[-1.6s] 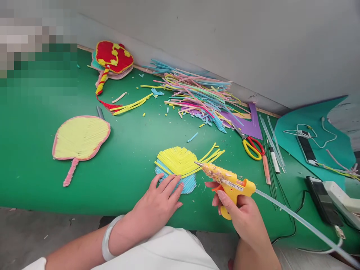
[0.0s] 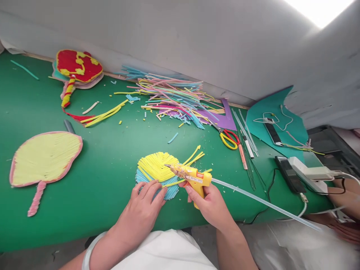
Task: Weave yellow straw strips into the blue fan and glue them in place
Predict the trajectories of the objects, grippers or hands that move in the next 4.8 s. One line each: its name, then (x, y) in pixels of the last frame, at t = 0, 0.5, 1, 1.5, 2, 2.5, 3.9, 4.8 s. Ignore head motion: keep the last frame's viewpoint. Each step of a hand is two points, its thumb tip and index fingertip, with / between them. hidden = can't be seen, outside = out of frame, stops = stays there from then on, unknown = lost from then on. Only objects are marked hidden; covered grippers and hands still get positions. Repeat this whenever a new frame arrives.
yellow hot glue gun: (194, 179) (193, 179) (175, 177) (159, 175) (157, 175) (158, 176) (158, 175) (165, 182)
bent yellow straw strip: (177, 182) (177, 182) hidden hidden hidden hidden hidden (171, 186)
left hand: (161, 198)/(166, 192) (161, 198)/(165, 191) (158, 201)/(162, 192) (155, 201)/(159, 195) (155, 201)/(158, 194) (156, 200)/(158, 193) (155, 199)/(158, 194) (155, 200)/(158, 197)

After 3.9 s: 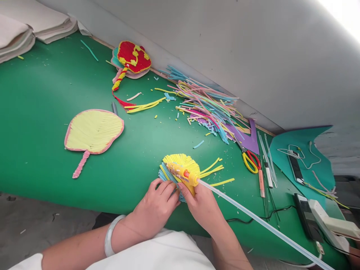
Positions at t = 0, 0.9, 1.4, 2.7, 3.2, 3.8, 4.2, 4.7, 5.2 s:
yellow hot glue gun: (185, 175) (189, 184) (193, 188) (196, 196) (196, 196) (199, 202) (201, 204) (204, 205) (207, 205)
right hand: (180, 183)/(177, 177) (184, 190)/(180, 183) (186, 195)/(182, 186) (191, 203)/(186, 193) (191, 203)/(187, 195) (194, 208)/(191, 198) (196, 210)/(192, 200) (199, 211)/(196, 201) (201, 211)/(198, 201)

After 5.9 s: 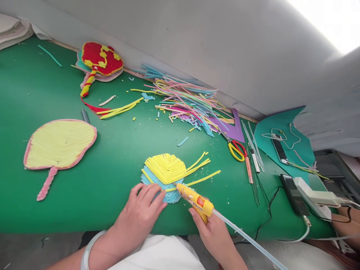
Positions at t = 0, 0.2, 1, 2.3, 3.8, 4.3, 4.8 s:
yellow hot glue gun: (197, 201) (199, 201) (204, 199) (207, 196) (239, 157) stops
right hand: (191, 208)/(188, 197) (192, 207)/(189, 197) (197, 205)/(194, 196) (201, 202)/(197, 193) (198, 180)/(197, 176) (191, 183)/(189, 185) (193, 180)/(191, 182)

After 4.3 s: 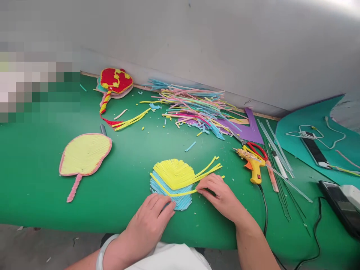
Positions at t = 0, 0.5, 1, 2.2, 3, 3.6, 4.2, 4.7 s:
bent yellow straw strip: (188, 193) (189, 189) (189, 190) (189, 191) (191, 184) (190, 183) (189, 183) (197, 178)
left hand: (169, 210)/(174, 206) (170, 211)/(175, 208) (167, 207)/(172, 204) (166, 200)/(170, 190) (165, 200)/(175, 192) (165, 200)/(176, 192) (165, 200)/(176, 192) (166, 201)/(172, 192)
right hand: (199, 189)/(198, 192) (202, 187)/(200, 189) (201, 189)/(199, 192) (202, 189)/(199, 193) (201, 180)/(200, 181) (200, 179)/(199, 176) (197, 180)/(196, 178) (173, 214)/(169, 183)

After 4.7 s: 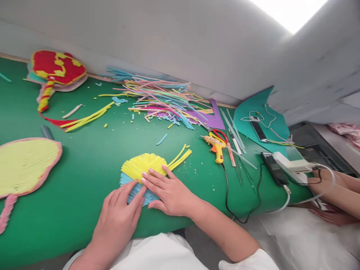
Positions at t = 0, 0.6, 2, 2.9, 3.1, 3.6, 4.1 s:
left hand: (140, 198)/(145, 188) (149, 201)/(145, 174) (155, 183)/(150, 158) (174, 183)/(167, 159) (180, 185)/(173, 161) (160, 171)/(153, 151) (168, 174)/(162, 155)
right hand: (147, 209)/(141, 181) (148, 207)/(142, 179) (170, 174)/(172, 149) (190, 160)/(190, 142) (195, 158)/(193, 141) (198, 155)/(195, 141) (197, 154)/(194, 141)

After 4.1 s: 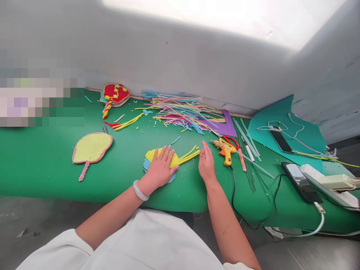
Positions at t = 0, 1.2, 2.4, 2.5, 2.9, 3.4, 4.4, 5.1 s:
long yellow straw strip: (150, 109) (150, 109) (150, 109) (150, 109) (150, 109) (150, 109) (150, 109) (141, 103)
left hand: (177, 165)/(174, 150) (161, 180)/(160, 162) (138, 148)/(138, 143) (131, 145)/(130, 146) (128, 149)/(124, 154) (130, 147)/(128, 148) (143, 143)/(144, 141) unknown
right hand: (201, 150)/(201, 141) (158, 181)/(161, 164) (195, 153)/(194, 153) (203, 152)/(203, 158) (202, 154)/(206, 159) (198, 152)/(201, 154) (194, 154)/(196, 162) (201, 151)/(197, 161)

